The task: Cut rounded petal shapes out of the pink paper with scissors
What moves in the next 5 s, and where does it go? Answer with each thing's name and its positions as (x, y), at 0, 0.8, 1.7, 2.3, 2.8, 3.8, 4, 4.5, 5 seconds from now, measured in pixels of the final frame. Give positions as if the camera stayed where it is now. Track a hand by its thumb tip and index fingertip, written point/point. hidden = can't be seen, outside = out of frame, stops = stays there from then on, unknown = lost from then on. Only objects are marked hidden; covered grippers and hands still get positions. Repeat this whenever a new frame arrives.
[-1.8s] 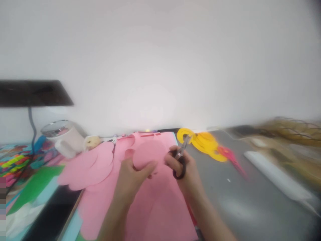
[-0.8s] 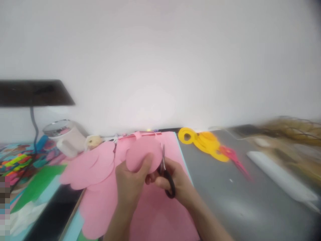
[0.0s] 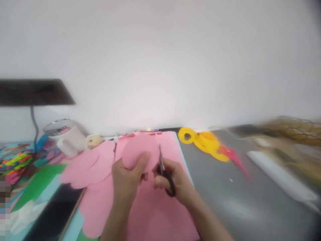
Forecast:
black-handled scissors: (164, 171) (163, 172) (164, 170) (161, 174) (161, 173) (162, 172) (166, 169) (177, 160) (181, 157)
round pink paper petal: (140, 153) (140, 154) (140, 153) (137, 151) (141, 154) (140, 152) (140, 153) (146, 154) (151, 154)
left hand: (148, 154)/(144, 176) (148, 154)/(144, 172) (147, 154)/(141, 175) (145, 152)/(144, 163) (150, 153)/(145, 164) (149, 153)/(145, 165) (149, 153)/(145, 170) (153, 155)/(146, 171) (154, 156)/(150, 173)
right hand: (150, 181)/(155, 177) (149, 183)/(156, 176) (153, 178)/(155, 174) (145, 187)/(152, 176) (146, 183)/(154, 177) (149, 180)/(153, 177) (152, 173)/(157, 171) (160, 161)/(164, 156) (166, 155)/(170, 152)

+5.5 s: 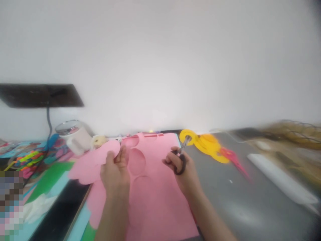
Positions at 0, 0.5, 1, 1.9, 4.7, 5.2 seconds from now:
black-handled scissors: (181, 155) (185, 156) (183, 157) (182, 154) (166, 166) (169, 166)
pink paper sheet with cutouts: (159, 188) (159, 186) (155, 175) (153, 150) (133, 150) (135, 150)
left hand: (113, 151)/(110, 149) (143, 157)/(145, 156) (153, 159)/(155, 153) (157, 157)/(153, 152) (155, 154)/(161, 164) (158, 154)/(163, 161)
right hand: (165, 155)/(171, 154) (174, 152)/(178, 150) (173, 151)/(177, 148) (168, 153)/(171, 152) (153, 173)/(163, 168) (154, 171)/(164, 166)

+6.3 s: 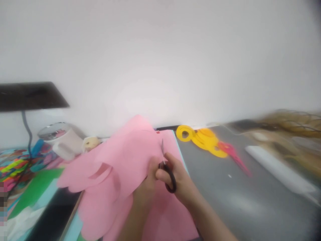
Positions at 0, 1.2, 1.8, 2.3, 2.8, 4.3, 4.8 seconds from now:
left hand: (155, 155)/(155, 162) (154, 155)/(155, 178) (154, 155)/(150, 153) (154, 154)/(155, 177) unknown
right hand: (150, 174)/(162, 167) (147, 174)/(159, 171) (148, 177)/(157, 168) (148, 176)/(155, 168) (147, 178)/(154, 168) (147, 175)/(155, 162) (147, 175)/(154, 164)

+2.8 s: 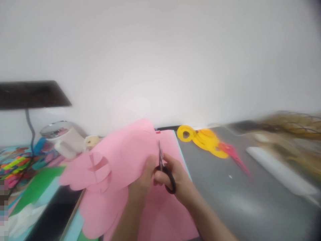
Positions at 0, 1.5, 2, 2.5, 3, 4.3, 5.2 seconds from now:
pink paper sheet with cutouts: hidden (125, 152) (125, 152) (125, 151) (127, 151) (129, 151) (133, 149)
right hand: (149, 177)/(155, 167) (148, 174)/(156, 162) (148, 174)/(155, 163) (147, 176)/(152, 163) (148, 177)/(153, 157) (147, 176)/(152, 161) (149, 175)/(154, 156)

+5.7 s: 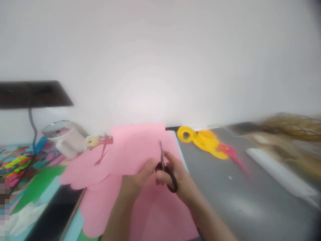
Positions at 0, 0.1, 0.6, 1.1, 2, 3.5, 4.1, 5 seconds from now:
left hand: (154, 160)/(155, 175) (154, 159)/(155, 174) (152, 158)/(150, 164) (151, 158)/(149, 164) (151, 155)/(148, 157) (151, 153)/(150, 165) (150, 154)/(148, 162) (150, 154)/(149, 156)

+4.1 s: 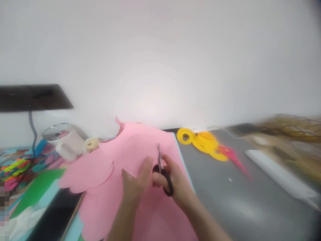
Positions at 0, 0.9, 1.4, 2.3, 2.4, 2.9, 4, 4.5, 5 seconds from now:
pink paper sheet with cutouts: (138, 148) (139, 148) (139, 149) (141, 147) (141, 146) (141, 146) (145, 147) stops
left hand: (149, 156)/(148, 164) (150, 156)/(149, 158) (149, 156)/(149, 162) (153, 158)/(153, 168) (152, 158)/(151, 169) (150, 157)/(149, 165) (154, 158)/(153, 163) (154, 159)/(152, 167) (154, 160)/(155, 166)
right hand: (147, 176)/(154, 160) (147, 177)/(156, 163) (150, 175)/(155, 164) (146, 179)/(152, 161) (147, 178)/(152, 162) (148, 177)/(151, 160) (147, 179)/(162, 179) stops

